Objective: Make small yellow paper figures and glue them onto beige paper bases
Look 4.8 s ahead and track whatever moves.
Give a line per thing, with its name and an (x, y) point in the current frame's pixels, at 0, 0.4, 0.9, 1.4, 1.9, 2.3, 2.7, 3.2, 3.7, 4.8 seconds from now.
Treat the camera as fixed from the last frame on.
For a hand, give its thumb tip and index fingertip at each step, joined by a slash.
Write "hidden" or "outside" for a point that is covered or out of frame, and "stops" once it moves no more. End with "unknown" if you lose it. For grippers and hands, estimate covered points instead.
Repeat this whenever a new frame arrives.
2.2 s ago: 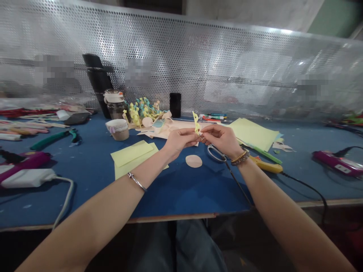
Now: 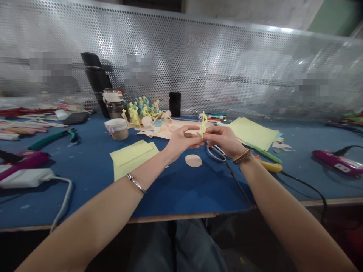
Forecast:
small yellow paper figure: (204, 125) (205, 125) (204, 125) (203, 124) (202, 124) (199, 142) (196, 146) (195, 144) (197, 143) (210, 128)
left hand: (203, 140)/(200, 129) (203, 140)/(200, 129) (203, 139)/(200, 128) (203, 139)/(199, 128) (203, 139)/(200, 128) (202, 138)/(198, 128) (198, 136)/(195, 129) (196, 133)/(193, 127) (193, 130)/(192, 124) (196, 129)/(194, 126)
right hand: (204, 136)/(202, 135) (204, 136)/(203, 136) (204, 135)/(203, 136) (204, 137)/(202, 136) (204, 135)/(203, 136) (204, 134)/(202, 136) (203, 136)/(201, 134) (198, 146)/(203, 139) (198, 146)/(201, 140) (203, 135)/(202, 127)

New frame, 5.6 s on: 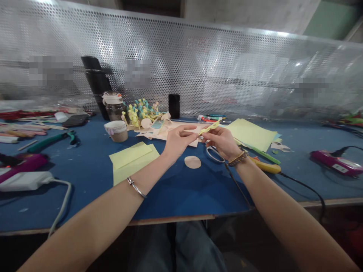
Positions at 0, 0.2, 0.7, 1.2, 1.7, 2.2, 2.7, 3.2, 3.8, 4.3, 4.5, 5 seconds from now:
left hand: (198, 136)/(197, 128) (198, 136)/(197, 128) (198, 136)/(197, 128) (199, 136)/(197, 128) (198, 137)/(196, 128) (199, 136)/(197, 127) (198, 136)/(196, 128) (201, 137)/(198, 129) (197, 140)/(199, 129) (199, 138)/(199, 139) (198, 138)/(199, 139) (191, 141)/(198, 138)

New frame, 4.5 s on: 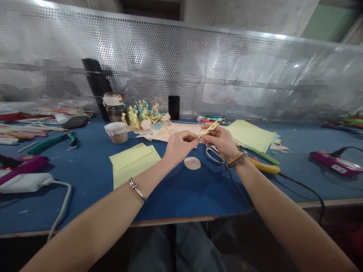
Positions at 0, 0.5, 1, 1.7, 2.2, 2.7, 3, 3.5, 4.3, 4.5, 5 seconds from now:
small yellow paper figure: (208, 129) (209, 129) (209, 128) (209, 129) (209, 129) (211, 129) (210, 129) (208, 130) (207, 127) (208, 129) (198, 140)
left hand: (198, 140)/(199, 141) (191, 142)/(197, 140) (193, 129)/(194, 138) (201, 139)/(199, 141) (192, 140)/(196, 134) (199, 138)/(197, 133) (201, 141)/(199, 135) (198, 139)/(199, 134) (200, 139)/(198, 131) (200, 139)/(198, 133) (196, 131)/(197, 130)
right hand: (202, 136)/(202, 128) (204, 135)/(203, 127) (204, 135)/(203, 127) (204, 136)/(203, 128) (205, 135)/(204, 127) (206, 134)/(205, 126) (207, 134)/(205, 124) (204, 137)/(203, 127) (203, 136)/(201, 127) (202, 138)/(201, 127) (196, 153)/(197, 140)

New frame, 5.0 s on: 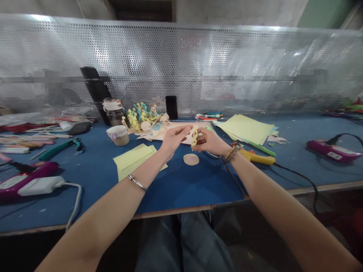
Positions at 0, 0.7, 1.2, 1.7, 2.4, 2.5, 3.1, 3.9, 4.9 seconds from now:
small yellow paper figure: (195, 137) (188, 137) (191, 137) (191, 137) (191, 131) (191, 131) (192, 128) (173, 115) (184, 131)
left hand: (191, 129)/(193, 128) (185, 125)/(187, 126) (188, 127)/(189, 128) (190, 129)/(191, 127) (194, 135)/(193, 132) (194, 135)/(193, 132) (195, 140)/(192, 129) (178, 127)/(176, 118) (188, 139)/(185, 134)
right hand: (193, 150)/(193, 137) (191, 151)/(189, 151) (191, 150)/(191, 152) (191, 148)/(190, 151) (191, 144)/(192, 148) (191, 144)/(192, 148) (193, 143)/(194, 146) (208, 133)/(206, 129) (194, 142)/(193, 139)

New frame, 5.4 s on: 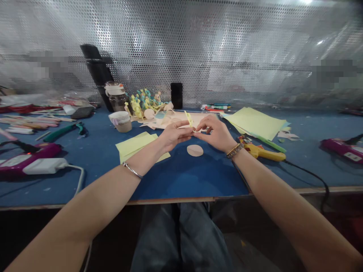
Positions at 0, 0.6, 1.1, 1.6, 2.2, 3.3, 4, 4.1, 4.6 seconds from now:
small yellow paper figure: (190, 121) (190, 119) (190, 120) (188, 120) (187, 122) (183, 124) (181, 123) (181, 124) (183, 125)
right hand: (195, 134)/(197, 132) (195, 133)/(196, 131) (197, 133)/(197, 131) (198, 130)/(196, 130) (199, 130)/(198, 130) (196, 130)/(195, 130) (198, 129)/(197, 130) (199, 127)/(198, 128) (196, 129)/(195, 129)

